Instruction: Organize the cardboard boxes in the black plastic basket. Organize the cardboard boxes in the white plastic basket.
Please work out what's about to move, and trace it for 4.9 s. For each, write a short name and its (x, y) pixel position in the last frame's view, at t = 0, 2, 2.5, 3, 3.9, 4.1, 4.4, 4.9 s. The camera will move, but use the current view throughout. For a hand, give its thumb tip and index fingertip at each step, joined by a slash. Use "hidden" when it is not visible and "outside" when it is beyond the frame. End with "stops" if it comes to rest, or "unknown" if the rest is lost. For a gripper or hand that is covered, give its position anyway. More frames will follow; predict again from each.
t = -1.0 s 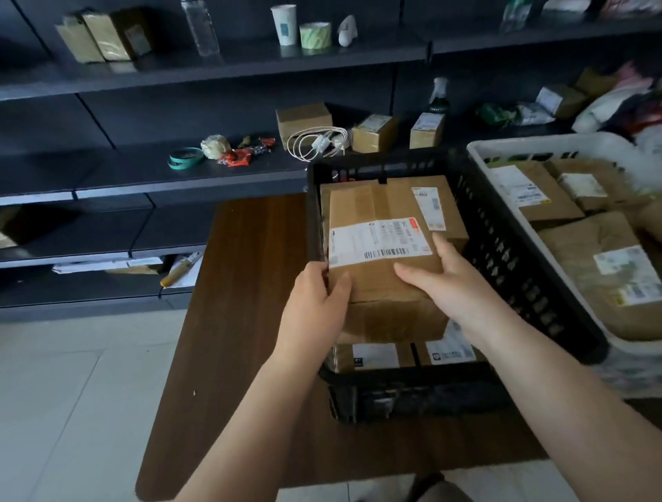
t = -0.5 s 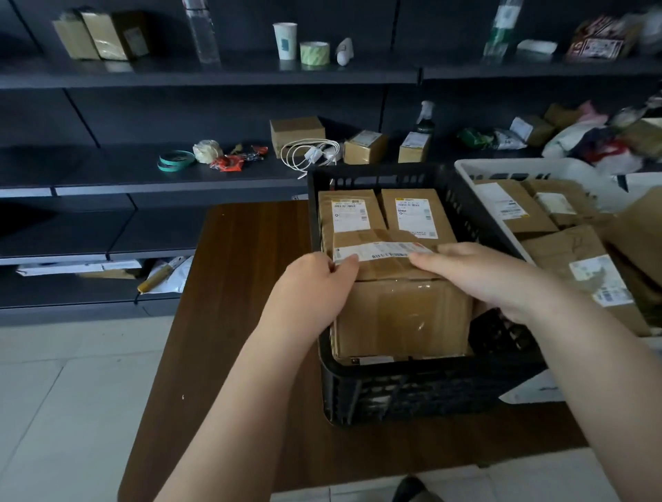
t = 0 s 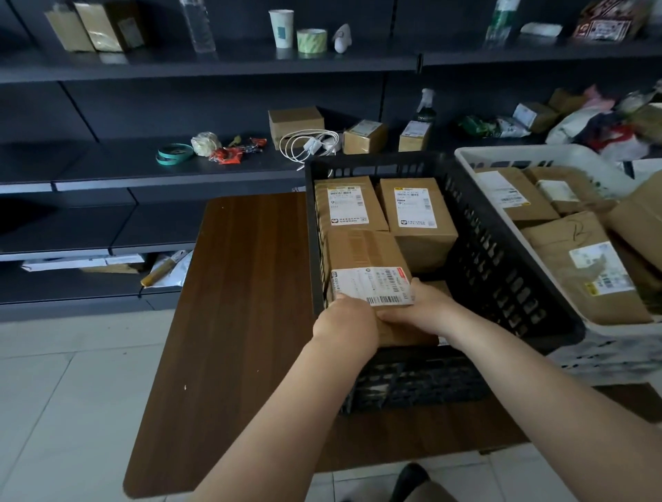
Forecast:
cardboard box with red-cornered label: (370, 285) (366, 305) stops
cardboard box with large yellow-cornered label: (641, 217) hidden (630, 144) (571, 150) (553, 192) stops
taped cardboard box with QR codes: hidden hidden (641, 257) (641, 257) (640, 237) (644, 233) (661, 228) outside

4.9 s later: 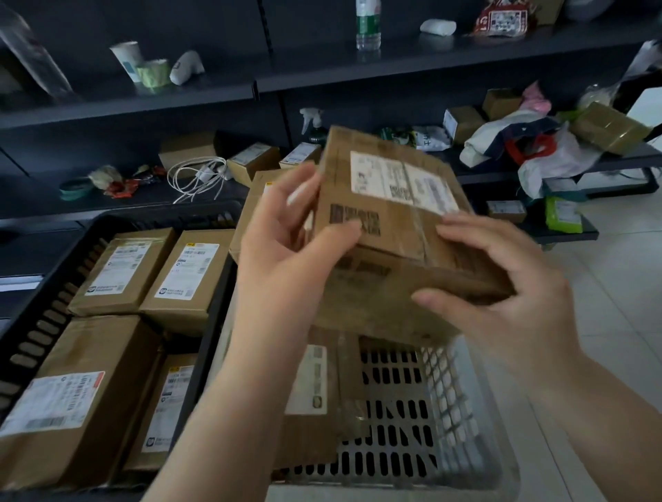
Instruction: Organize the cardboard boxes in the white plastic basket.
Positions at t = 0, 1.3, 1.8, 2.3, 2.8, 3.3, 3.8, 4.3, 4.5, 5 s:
cardboard box with large yellow-cornered label: (259, 207) (259, 207) (259, 207) (259, 207) (259, 207) (259, 207) (259, 207) (259, 207) (259, 207) (242, 219)
taped cardboard box with QR codes: (398, 233) (276, 177) (276, 177) (276, 177) (276, 177) (272, 178) (411, 298) (388, 383) (387, 394) (384, 401)
cardboard box marked 1-B with torn label: (307, 393) (282, 368) (295, 382) (274, 392) (274, 376) (260, 380) stops
flat brown cardboard box: (352, 388) (352, 388) (355, 369) (336, 399) (310, 437) stops
left hand: (359, 227)/(325, 167) (273, 312)/(261, 289) (316, 371)/(286, 329) (312, 369)/(280, 322) (331, 366)/(286, 312) (208, 159)/(228, 178) (388, 354)/(344, 282) (357, 407)/(349, 389) (356, 418)/(354, 402) (247, 223)/(208, 202)
right hand: (417, 290)/(436, 222) (374, 308)/(370, 307) (347, 327)/(352, 341) (330, 378)/(323, 391) (341, 299)/(341, 290) (300, 127)/(293, 146) (419, 332)/(432, 245) (394, 414)/(410, 325) (405, 418)/(398, 355) (299, 207)/(336, 188)

